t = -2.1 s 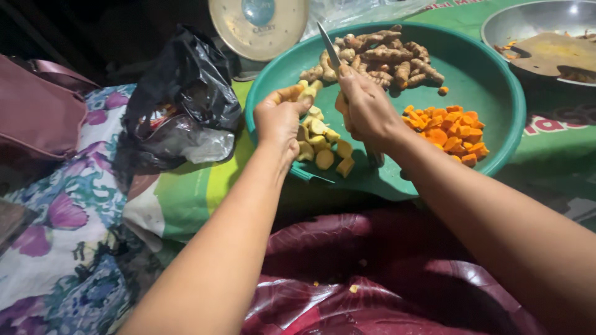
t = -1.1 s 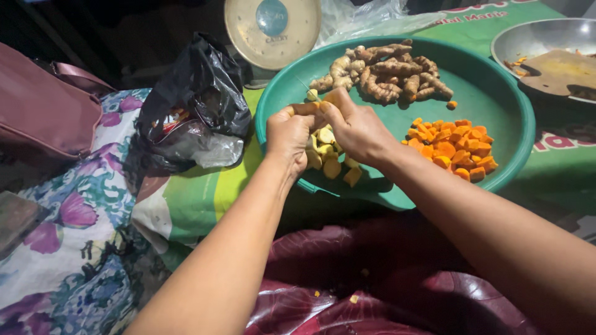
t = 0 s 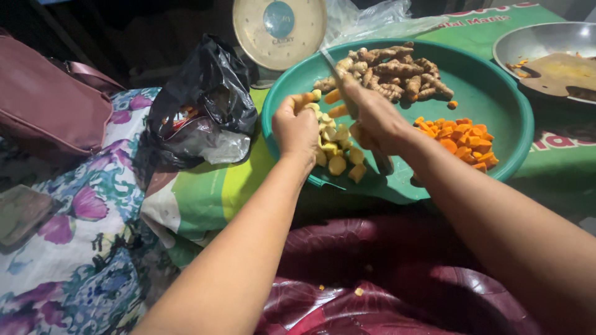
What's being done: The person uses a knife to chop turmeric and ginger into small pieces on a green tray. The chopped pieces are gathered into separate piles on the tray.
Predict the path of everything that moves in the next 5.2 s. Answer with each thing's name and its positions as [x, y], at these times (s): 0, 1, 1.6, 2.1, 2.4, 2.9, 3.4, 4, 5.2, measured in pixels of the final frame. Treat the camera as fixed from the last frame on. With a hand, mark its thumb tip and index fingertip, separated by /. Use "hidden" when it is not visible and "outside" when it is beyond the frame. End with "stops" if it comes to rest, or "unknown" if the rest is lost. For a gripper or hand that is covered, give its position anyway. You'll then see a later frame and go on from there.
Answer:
kitchen knife: [354, 107] [378, 131] [375, 131] [362, 135] [346, 108] [343, 90] [277, 96] [287, 98] [290, 100]
pile of chopped orange turmeric: [456, 144] [456, 144] [456, 144] [456, 144] [456, 144] [456, 144] [456, 144] [412, 149] [380, 133]
pile of chopped yellow ginger: [335, 145] [318, 126] [310, 130] [310, 130] [304, 128] [277, 139] stops
left hand: [309, 110]/[312, 99] [345, 155]/[353, 147] [272, 115]/[264, 87] [276, 122]/[265, 100] [280, 122]/[263, 101] [286, 100]/[279, 88] [281, 103]/[273, 94] [292, 113]/[283, 101] [294, 119]/[287, 109]
right hand: [351, 83]/[334, 107] [367, 133]/[353, 115] [361, 129]/[352, 117] [341, 117]/[326, 109] [331, 102]/[313, 93] [331, 76]/[329, 69] [437, 168]/[434, 104] [400, 162]/[391, 127] [455, 172]/[456, 155]

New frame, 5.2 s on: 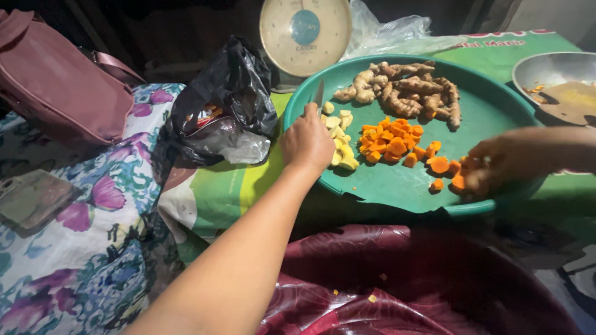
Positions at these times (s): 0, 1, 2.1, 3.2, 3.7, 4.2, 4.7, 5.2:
kitchen knife: [317, 105] [316, 104] [321, 107] [316, 100] [392, 112] [405, 125] [403, 122] [395, 136]
small ginger knob: hidden hidden hidden hidden hidden [351, 104] [360, 104] [366, 126]
pile of chopped orange turmeric: [400, 144] [394, 147] [425, 157] [441, 161] [460, 158] stops
left hand: [319, 124]/[312, 113] [321, 123]/[313, 113] [322, 125]/[315, 117] [319, 117]/[309, 99] [380, 120]/[368, 114] [349, 115]/[351, 102] [361, 104]/[362, 92] [360, 127]/[363, 123]
right hand: [472, 188]/[473, 172] [349, 158]/[345, 118] [417, 121]/[422, 116] [393, 170]/[389, 162] [390, 113]/[382, 117] [391, 118]/[396, 126] [394, 122]/[393, 126] [389, 129]/[383, 110]

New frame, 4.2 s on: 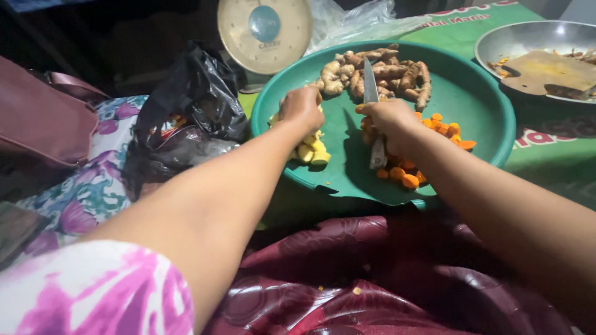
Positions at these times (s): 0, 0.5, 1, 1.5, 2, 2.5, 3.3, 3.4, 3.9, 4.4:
kitchen knife: [373, 112] [371, 109] [364, 124] [358, 128] [351, 129] [345, 127] [354, 135] [358, 136] [355, 119] [358, 113]
small ginger knob: [318, 97] [326, 96] [336, 117] [333, 115] [334, 115] [332, 113] [327, 103] [329, 102] [333, 102] [341, 113]
left hand: [317, 108]/[318, 95] [326, 96]/[326, 83] [330, 119]/[333, 114] [327, 118]/[328, 112] [329, 118]/[331, 115] [329, 116]/[329, 112] [323, 104]/[322, 103] [326, 106]/[324, 104] [330, 103]/[332, 103] [342, 109]/[346, 112]
right hand: [359, 107]/[364, 114] [362, 110]/[362, 114] [356, 118]/[349, 99] [352, 131]/[346, 113] [366, 142]/[346, 118] [344, 129]/[331, 112] [339, 118]/[337, 101] [341, 120]/[340, 96] [341, 102]/[336, 85] [347, 92]/[350, 108]

